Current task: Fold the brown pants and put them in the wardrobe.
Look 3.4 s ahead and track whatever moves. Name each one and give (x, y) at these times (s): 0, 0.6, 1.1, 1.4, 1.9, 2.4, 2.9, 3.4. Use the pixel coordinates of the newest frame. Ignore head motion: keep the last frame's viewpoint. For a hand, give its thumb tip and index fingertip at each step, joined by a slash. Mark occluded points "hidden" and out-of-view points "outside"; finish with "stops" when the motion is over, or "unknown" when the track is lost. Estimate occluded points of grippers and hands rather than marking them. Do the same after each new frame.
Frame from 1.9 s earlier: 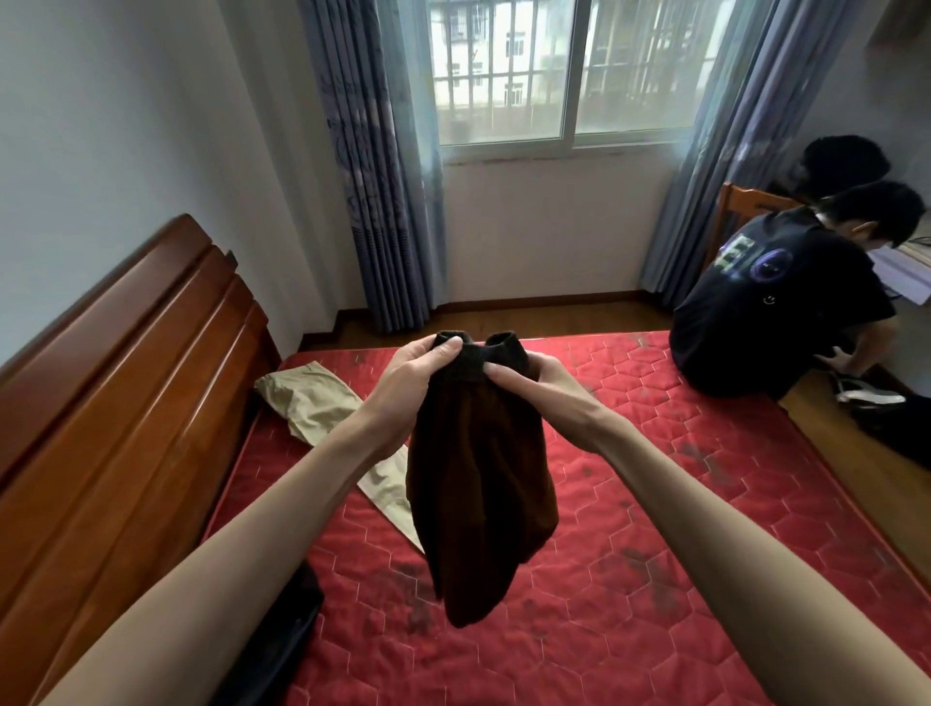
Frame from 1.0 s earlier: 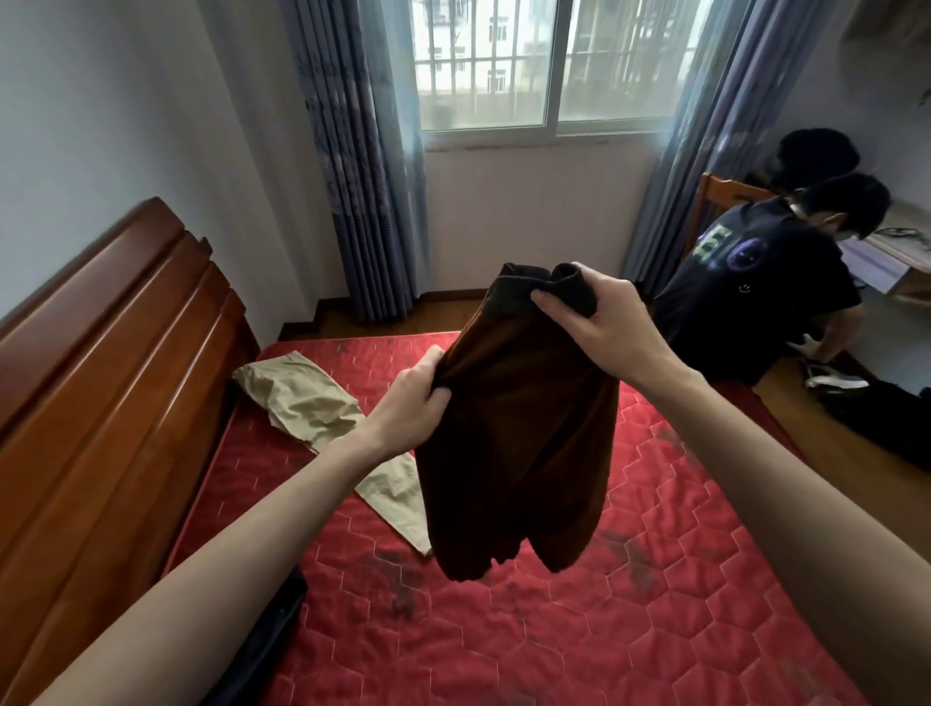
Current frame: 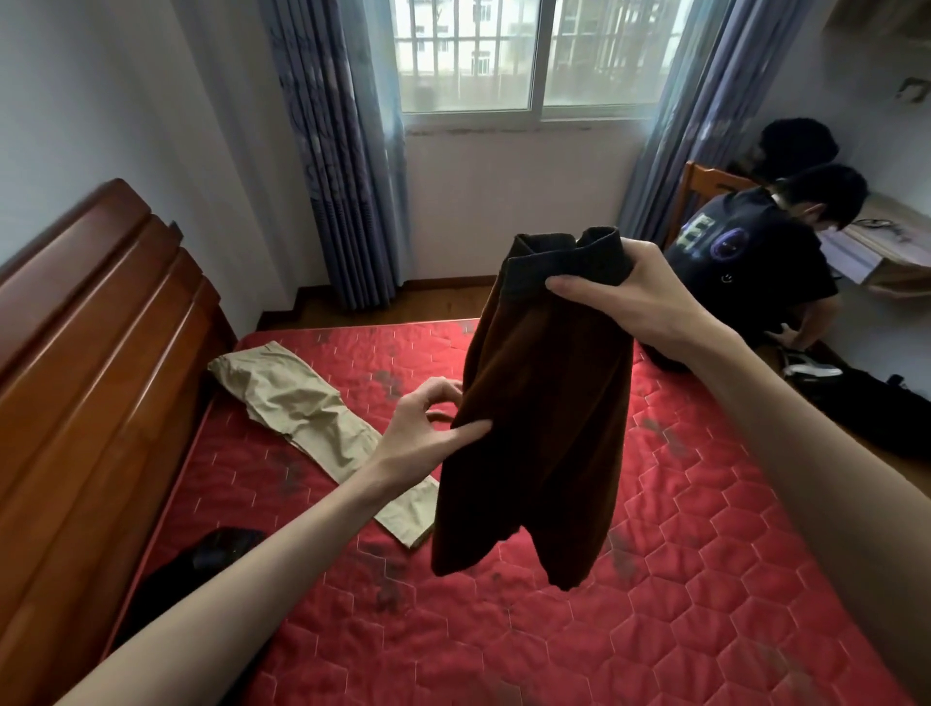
brown fleece garment with grey trim: (541, 405) (551, 391) (540, 403) (519, 414) (526, 398) (522, 428) (535, 421) (458, 391)
left hand: (488, 423)/(471, 411) (512, 416)/(491, 375) (470, 392)/(472, 396) (472, 406)/(448, 381) (426, 443)/(429, 442) (413, 527)/(426, 510) (419, 540)/(427, 531) (354, 456)/(346, 443)
right hand: (554, 284)/(555, 276) (559, 271)/(562, 262) (567, 265)/(575, 255) (562, 269)/(565, 261) (583, 243)/(585, 238) (582, 247)/(583, 242) (588, 273)/(588, 269) (511, 277)/(519, 282)

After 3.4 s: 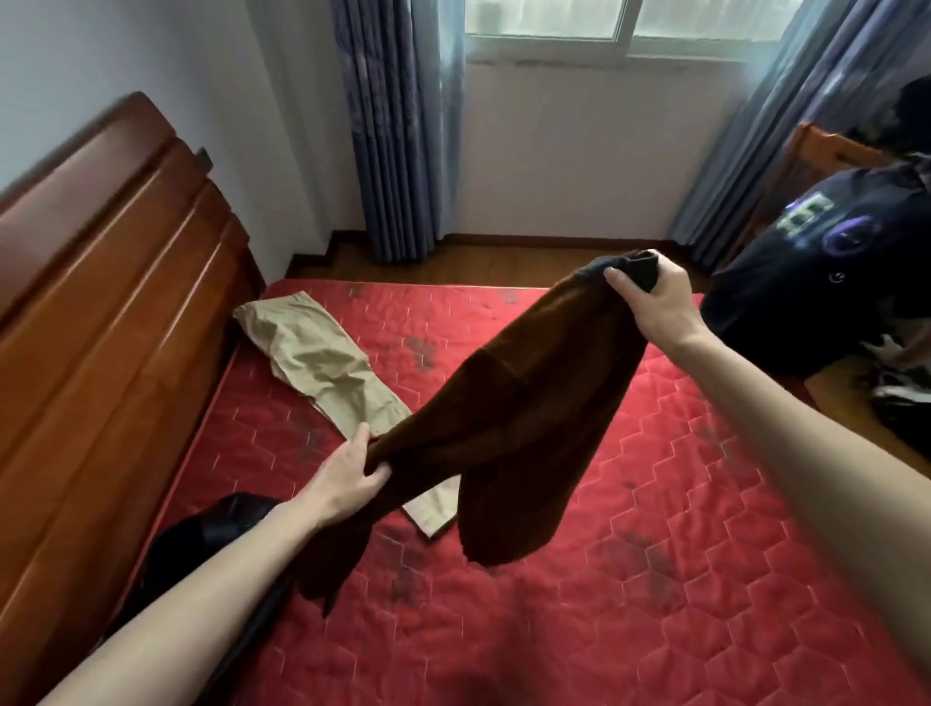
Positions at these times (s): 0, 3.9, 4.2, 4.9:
brown fleece garment with grey trim: (516, 410) hidden (473, 611) (465, 608)

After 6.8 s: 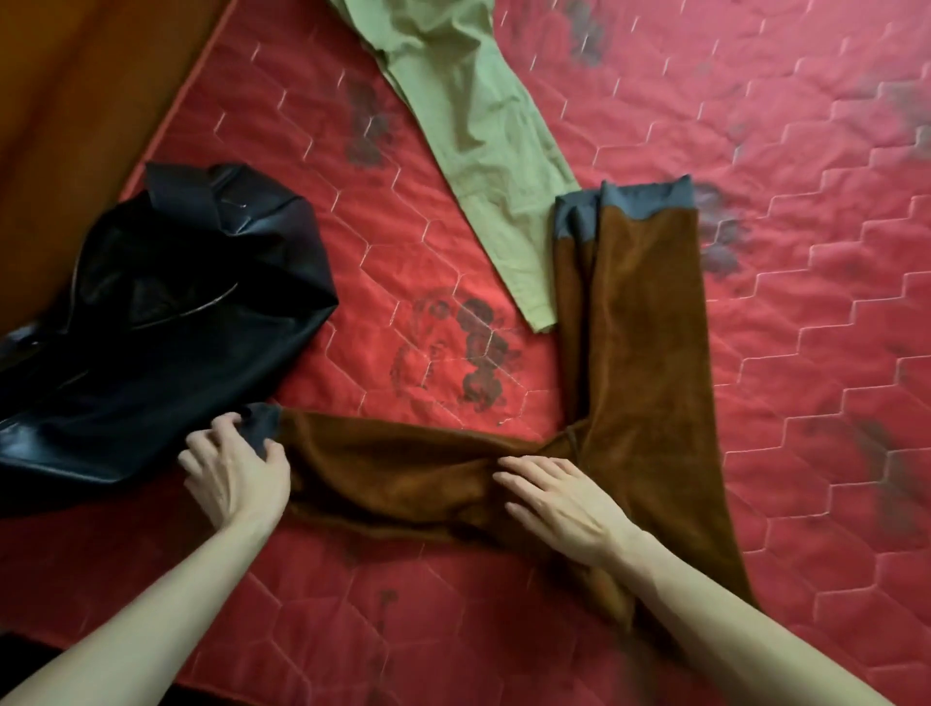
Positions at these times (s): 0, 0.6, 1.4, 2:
brown fleece garment with grey trim: (618, 444) (629, 413) (630, 381) (637, 394)
left hand: (269, 448)/(239, 428) (545, 284)/(552, 274) (553, 186)/(549, 197) (564, 197)/(555, 185)
right hand: (508, 502)/(498, 470) (586, 332)/(616, 312) (616, 251)/(609, 230) (653, 246)/(669, 222)

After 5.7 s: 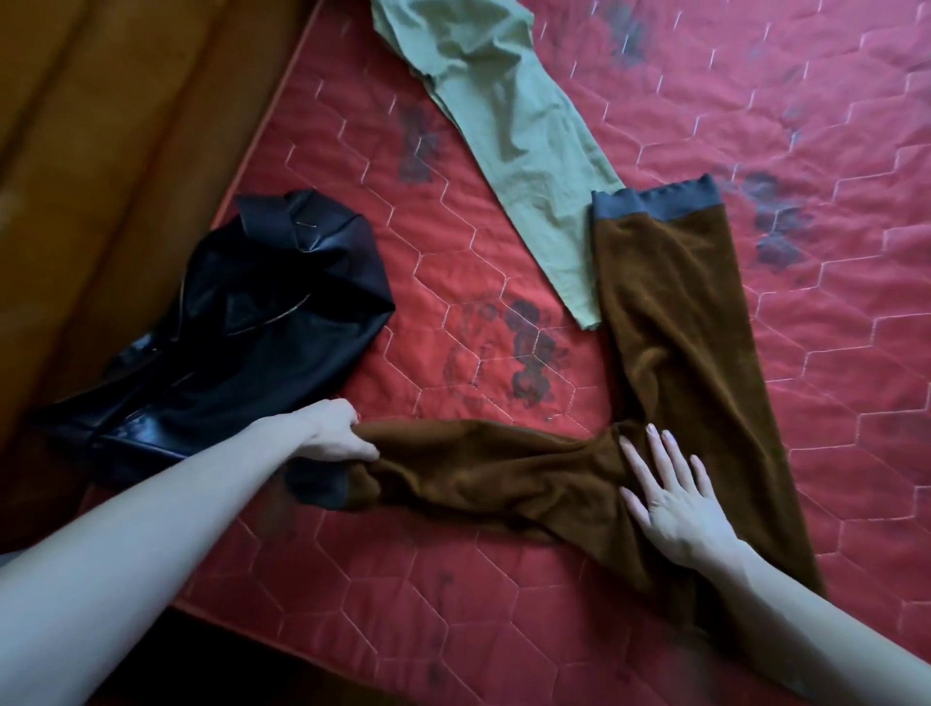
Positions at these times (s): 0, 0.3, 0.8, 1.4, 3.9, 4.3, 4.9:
brown fleece garment with grey trim: (662, 425) (684, 425) (715, 432) (720, 425) (698, 424) (692, 418) (683, 409)
right hand: (624, 486)/(632, 436) (593, 489)/(604, 425) (607, 497)/(626, 428) (902, 463)/(883, 475) (792, 538)/(801, 481) unknown

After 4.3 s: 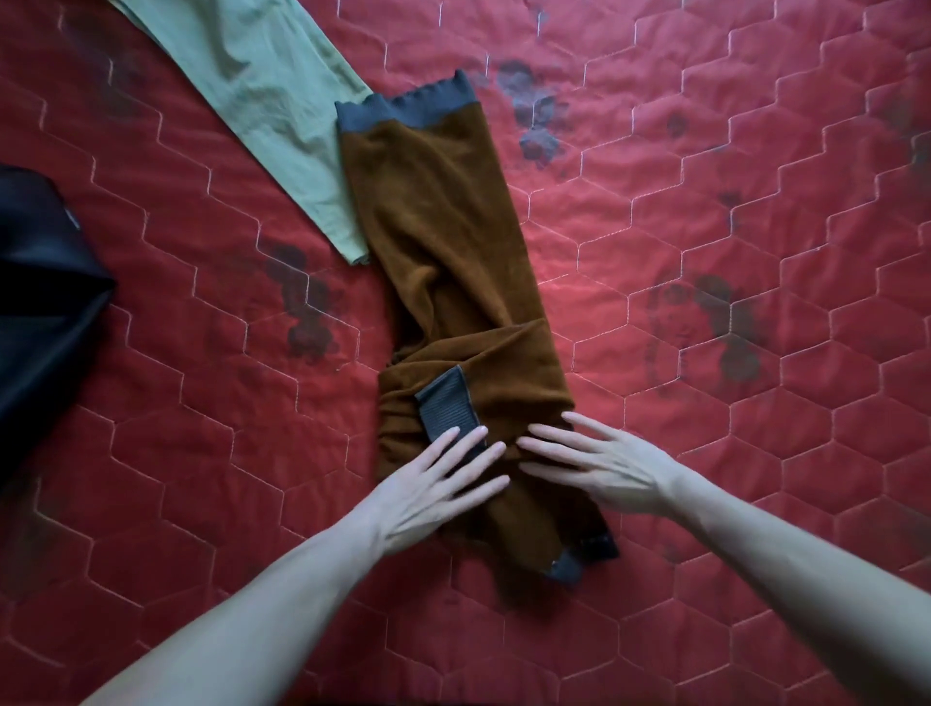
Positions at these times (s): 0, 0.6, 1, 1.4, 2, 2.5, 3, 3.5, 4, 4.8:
brown fleece garment with grey trim: (468, 334) (461, 326) (456, 301) (454, 282) (451, 282) (448, 289) (475, 359) (484, 391) (477, 384) (465, 358)

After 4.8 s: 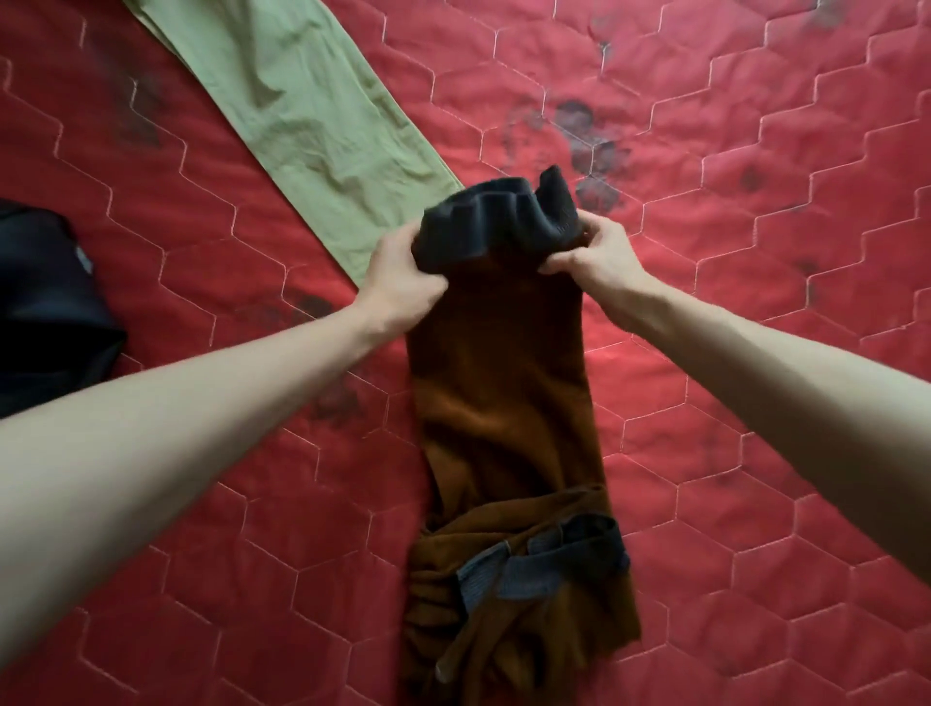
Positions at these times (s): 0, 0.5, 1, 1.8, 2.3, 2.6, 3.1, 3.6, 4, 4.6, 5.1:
brown fleece garment with grey trim: (509, 444) (520, 527) (522, 534) (520, 529) (518, 485) (527, 561) (530, 551) (530, 545) (518, 557) (526, 575) (507, 573)
left hand: (437, 281)/(450, 252) (430, 481)/(456, 465) (484, 406)/(488, 341) (471, 412)/(465, 353) (469, 392)/(464, 354) (481, 586)/(499, 521) (481, 552)/(463, 529) (480, 562)/(478, 577) (476, 603)/(453, 582) (461, 569)/(440, 571) (393, 536)/(396, 576)
right hand: (546, 279)/(537, 236) (598, 465)/(548, 442) (528, 388)/(517, 331) (521, 415)/(531, 359) (559, 387)/(547, 338) (598, 577)/(553, 479) (564, 588)/(546, 544) (596, 544)/(627, 534) (590, 591)/(637, 536) (522, 566)/(536, 502) (543, 552)/(558, 496)

